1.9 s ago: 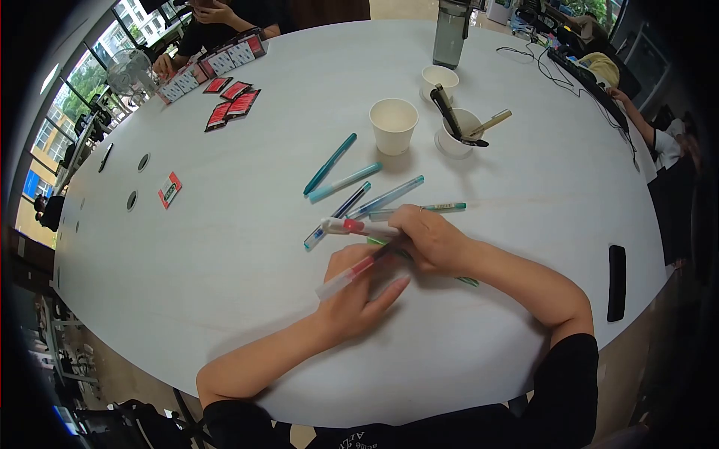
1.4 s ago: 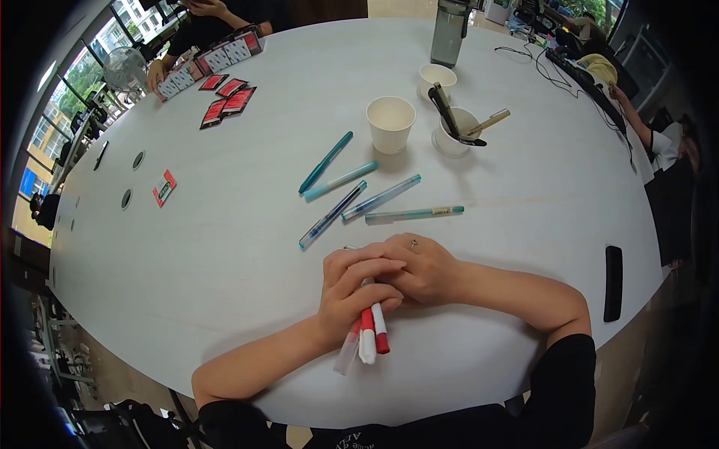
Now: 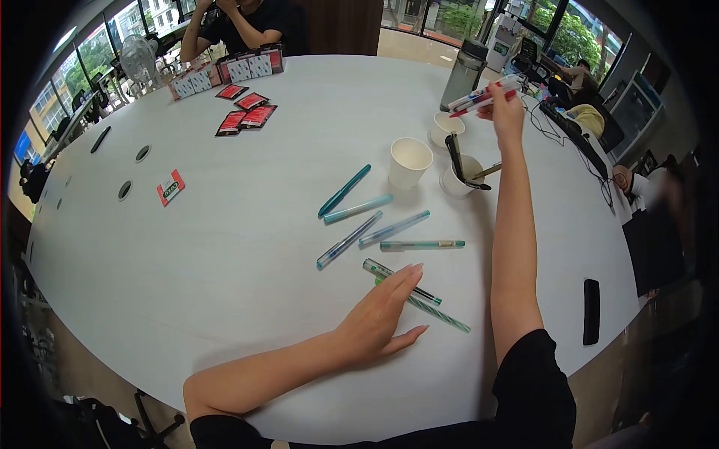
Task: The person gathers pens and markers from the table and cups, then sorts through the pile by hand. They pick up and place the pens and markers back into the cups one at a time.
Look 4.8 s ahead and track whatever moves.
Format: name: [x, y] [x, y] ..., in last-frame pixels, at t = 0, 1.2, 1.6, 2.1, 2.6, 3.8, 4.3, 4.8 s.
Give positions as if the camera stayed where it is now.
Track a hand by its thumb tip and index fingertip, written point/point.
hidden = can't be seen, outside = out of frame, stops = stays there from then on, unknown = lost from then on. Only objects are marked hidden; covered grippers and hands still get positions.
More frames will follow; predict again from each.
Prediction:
bunch of red and white pens: [485, 97] [462, 117] stops
bunch of light blue pens: [367, 226] [367, 226] [367, 226] [367, 226] [367, 226] [348, 235] [391, 244] [385, 246]
clear pen with dark core and green tip: [402, 282] [402, 282] [402, 282] [402, 282] [408, 276] [392, 268] [390, 265] [380, 264]
green striped pen: [425, 306] [425, 306] [425, 306] [425, 306] [426, 299] [402, 283] stops
left hand: [420, 328]/[420, 269] [421, 326]/[422, 267] [420, 325]/[432, 282] [420, 323]/[428, 281] [417, 326]/[424, 301] [408, 320]/[406, 294] stops
right hand: [491, 83]/[483, 90] [469, 105]/[465, 99] [469, 117]/[453, 106] [473, 114]/[471, 107] [477, 119]/[473, 104] [368, 214]/[347, 201] [422, 242]/[413, 229] [415, 256]/[403, 239]

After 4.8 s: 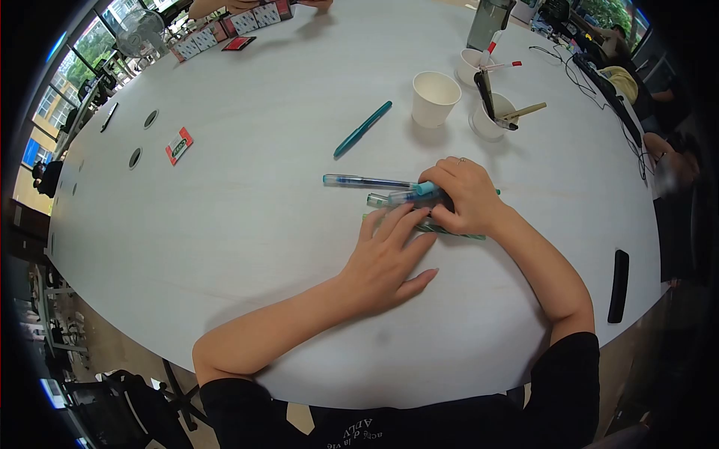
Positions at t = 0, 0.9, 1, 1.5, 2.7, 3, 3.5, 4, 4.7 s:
bunch of light blue pens: [409, 190] [421, 189] [422, 190] [450, 176] [435, 202] [436, 204] [474, 164] [452, 62] [452, 72]
dark teal pen: [363, 129] [363, 129] [363, 129] [363, 129] [387, 146] [417, 182] [458, 140] [436, 50] [434, 64]
green striped pen: [428, 228] [428, 228] [428, 228] [414, 220] [410, 250] stops
left hand: [431, 273]/[431, 240] [431, 272]/[432, 240] [431, 272]/[432, 240] [430, 270]/[425, 230] [342, 154]/[343, 150] [403, 212]/[401, 204] [400, 204]/[394, 159] [398, 196]/[390, 156] [398, 197]/[389, 155]
right hand: [442, 202]/[428, 183] [441, 187]/[422, 176] [443, 185]/[425, 176] [445, 171]/[448, 159] [419, 190]/[404, 166] [429, 188]/[422, 172] [443, 144]/[438, 134] [428, 47]/[422, 44] [449, 51]/[469, 29]

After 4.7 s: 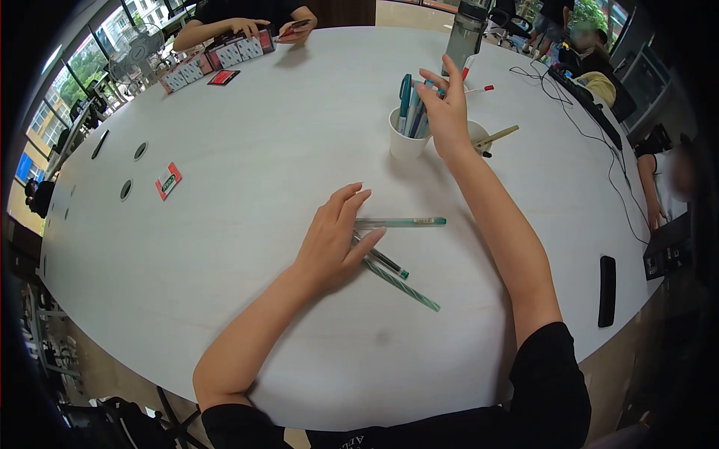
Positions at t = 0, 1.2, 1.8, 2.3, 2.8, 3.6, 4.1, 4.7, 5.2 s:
translucent pen with green end: [400, 222] [444, 111] [411, 127] [412, 132] [399, 122] stops
clear pen with dark core and green tip: [380, 257] [380, 257] [380, 257] [387, 256] [364, 222] [438, 114] hidden hidden hidden
green striped pen: [391, 281] [391, 281] [391, 281] [391, 281] [391, 281] [391, 281] [393, 280] [362, 190] [385, 139]
left hand: [375, 231]/[365, 191] [345, 203]/[341, 179] [352, 210]/[350, 189] [379, 257]/[368, 245] [351, 227]/[337, 207] [375, 255]/[373, 213] [385, 289]/[375, 272] [351, 227]/[339, 220] [320, 222]/[313, 180]
right hand: [420, 85]/[439, 60] [440, 124]/[446, 106] [423, 134]/[418, 120] [425, 138]/[431, 131] [391, 212]/[397, 211] [424, 111]/[427, 111] [414, 134]/[413, 133] [367, 244]/[370, 236] [423, 155]/[417, 140]

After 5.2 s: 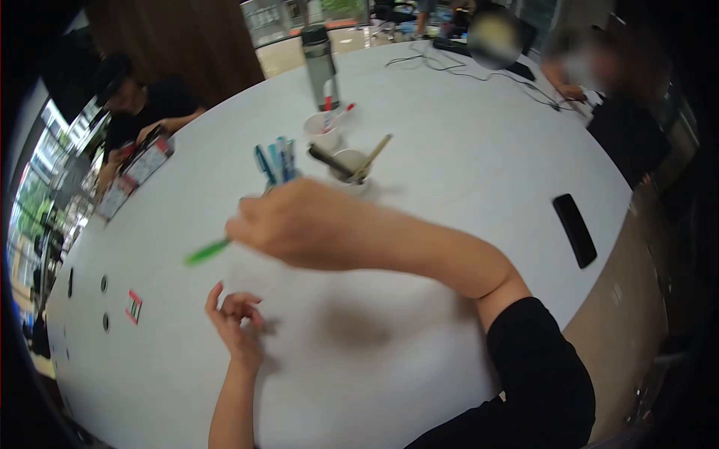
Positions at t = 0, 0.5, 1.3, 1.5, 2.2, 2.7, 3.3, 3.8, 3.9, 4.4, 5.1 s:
bunch of light blue pens: [283, 161] [283, 161] [283, 161] [283, 161] [283, 161] [283, 161] [292, 149] [295, 149] [291, 149] [250, 127] [263, 152]
dark teal pen: [265, 166] [265, 166] [265, 166] [265, 166] [265, 166] [265, 166] [277, 148] [287, 146] [283, 146] hidden hidden
translucent pen with green end: [262, 198] [262, 198] [262, 198] [262, 198] [262, 198] [262, 198] hidden hidden hidden [227, 149] hidden
green striped pen: [228, 241] [265, 152] [295, 161] [299, 156] [316, 172] [316, 172] [319, 152] [309, 133] [304, 133] [255, 107] [252, 124]
bunch of black and beige pens: [349, 166] [349, 166] [349, 166] [349, 166] [349, 166] [349, 166] [344, 161] [333, 145] [335, 138] [254, 78] [257, 129]
left hand: [228, 317]/[219, 280] [285, 322]/[263, 286] [296, 321]/[277, 288] [297, 320]/[277, 287] [291, 312]/[274, 283] [285, 294]/[254, 265] [331, 164]/[269, 135] [312, 158]/[297, 158] [305, 155]/[293, 155] [271, 116]/[276, 107] [289, 132]/[259, 124]
right hand: [262, 239]/[249, 230] [270, 166]/[263, 144] [293, 170]/[296, 158] [294, 143]/[298, 135] [318, 99]/[325, 94] [386, 172]/[386, 142] [327, 180]/[330, 131] [324, 141]/[329, 137] [326, 127]/[329, 125] [248, 65]/[265, 85] [305, 85]/[273, 90]

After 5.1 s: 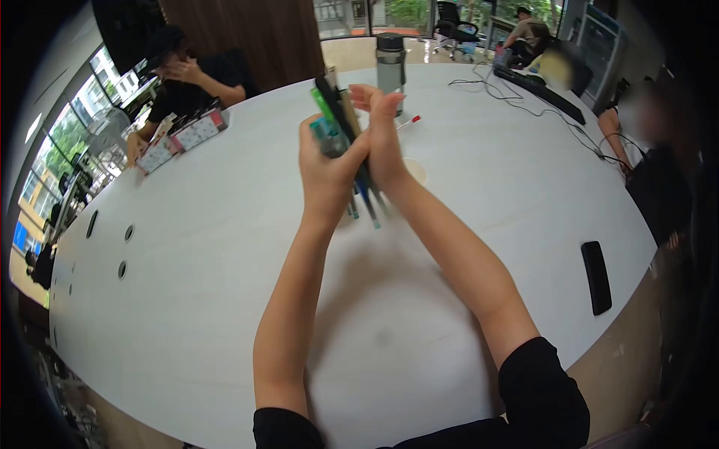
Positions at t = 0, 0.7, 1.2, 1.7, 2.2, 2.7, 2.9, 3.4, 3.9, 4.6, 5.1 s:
bunch of red and white pens: [409, 122] [409, 122] [371, 114] [392, 96] [372, 283] [389, 310] [383, 304] [382, 297] [376, 307] [376, 297] [393, 289]
bunch of light blue pens: [335, 146] [346, 249] [394, 281] [351, 251] [318, 280] hidden hidden hidden hidden hidden hidden
green striped pen: [331, 118] [354, 230] [412, 316] [361, 281] [304, 290] [332, 331] [313, 316] [327, 320] [368, 343] stops
bunch of black and beige pens: [349, 126] [369, 221] [412, 277] [365, 247] [333, 273] [355, 316] [348, 306] [344, 306] [337, 316] [343, 320] [365, 327]
left hand: [365, 134]/[335, 119] [388, 246]/[367, 206] [406, 287]/[407, 257] [379, 249]/[367, 235] [352, 280]/[356, 268] [291, 317]/[325, 287] [274, 307]/[299, 277] [278, 305]/[299, 297] [306, 310]/[312, 294] [346, 315]/[326, 283] [348, 320]/[330, 286]
right hand: [388, 94]/[351, 90] [363, 137]/[420, 88] [364, 137]/[378, 104] [380, 95]/[379, 98] [373, 303]/[349, 260] [381, 317]/[383, 301] [372, 308]/[375, 292] [380, 300]/[375, 285] [357, 343]/[360, 278] [360, 349]/[348, 267] [494, 173]/[510, 187]

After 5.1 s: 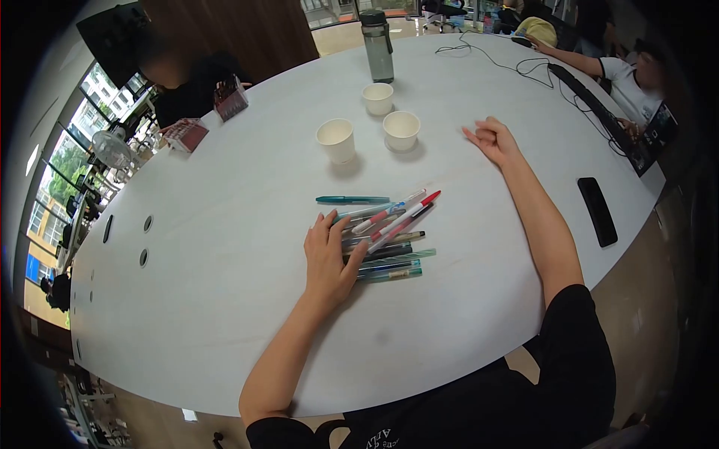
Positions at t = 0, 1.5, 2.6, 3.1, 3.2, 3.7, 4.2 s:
left hand: [365, 245]/[345, 218] [367, 224]/[358, 200] unknown
right hand: [481, 114]/[497, 125] [453, 144]/[467, 142] stops

